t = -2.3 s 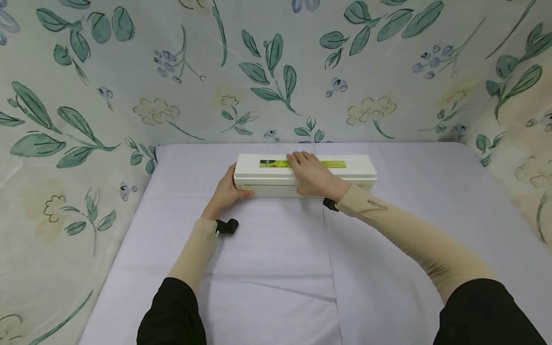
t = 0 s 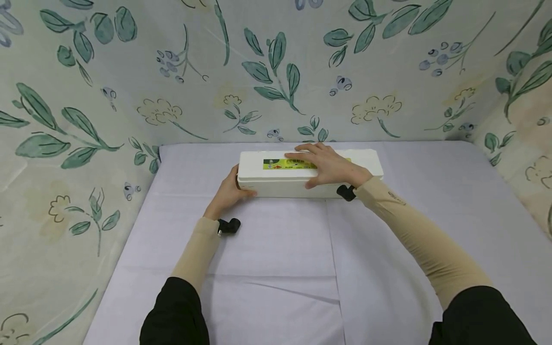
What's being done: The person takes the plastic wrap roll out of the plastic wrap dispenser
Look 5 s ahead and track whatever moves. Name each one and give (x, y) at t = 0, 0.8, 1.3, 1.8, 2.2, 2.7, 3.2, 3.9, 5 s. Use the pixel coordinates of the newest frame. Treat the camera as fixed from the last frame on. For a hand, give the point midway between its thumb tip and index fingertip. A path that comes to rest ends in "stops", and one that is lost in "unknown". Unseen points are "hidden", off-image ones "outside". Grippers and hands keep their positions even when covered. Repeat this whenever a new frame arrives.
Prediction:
white dispenser lid with yellow-green label: (310, 165) (315, 163) (324, 162) (332, 162) (339, 162) (350, 163) (360, 165) (371, 167) (392, 170)
right hand: (300, 171) (307, 169) (318, 165) (324, 164) (333, 165) (343, 165) (353, 167) (364, 169) (383, 171)

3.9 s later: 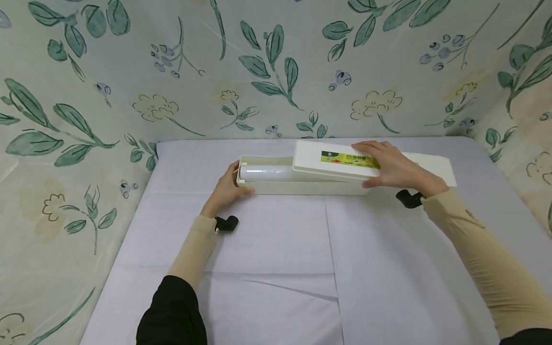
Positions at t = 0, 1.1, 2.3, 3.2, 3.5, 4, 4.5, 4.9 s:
white dispenser lid with yellow-green label: (371, 163) (392, 166) (411, 170) (429, 176) (435, 177) (446, 180) (458, 184) (467, 187)
right hand: (363, 166) (383, 168) (400, 171) (419, 174) (423, 175) (434, 178) (445, 181) (454, 183)

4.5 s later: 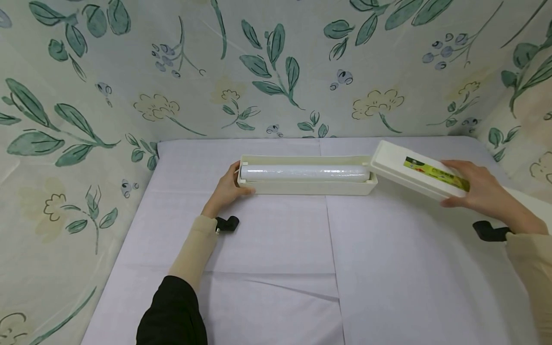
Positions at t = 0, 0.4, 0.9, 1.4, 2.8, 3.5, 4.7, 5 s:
white dispenser lid with yellow-green label: (461, 184) (470, 187) (471, 194) (467, 200) (461, 209) stops
right hand: (448, 181) (457, 183) (460, 190) (456, 197) (451, 205) (445, 184) (393, 166) (377, 165)

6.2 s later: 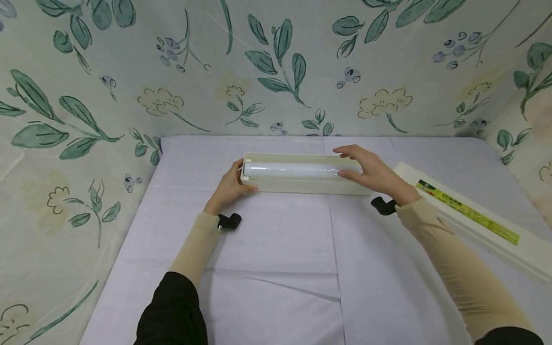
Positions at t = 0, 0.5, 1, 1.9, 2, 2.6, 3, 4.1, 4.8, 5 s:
right hand: (341, 163) (329, 163) (317, 164) (304, 169) (302, 170) (299, 173) (301, 170) (300, 165) (302, 164) (305, 162)

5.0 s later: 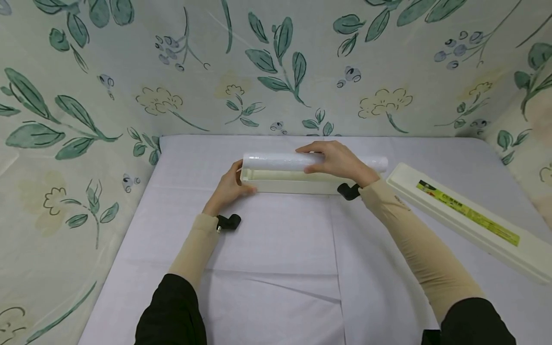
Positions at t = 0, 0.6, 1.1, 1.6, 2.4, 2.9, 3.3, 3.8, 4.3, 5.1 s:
plastic wrap roll: (315, 163) (323, 161) (332, 161) (344, 161) (359, 162) (370, 165) (383, 166) (394, 169) (406, 173) (422, 179)
right hand: (305, 162) (313, 160) (321, 160) (332, 160) (346, 160) (356, 162) (367, 162) (377, 164) (389, 167) (403, 172)

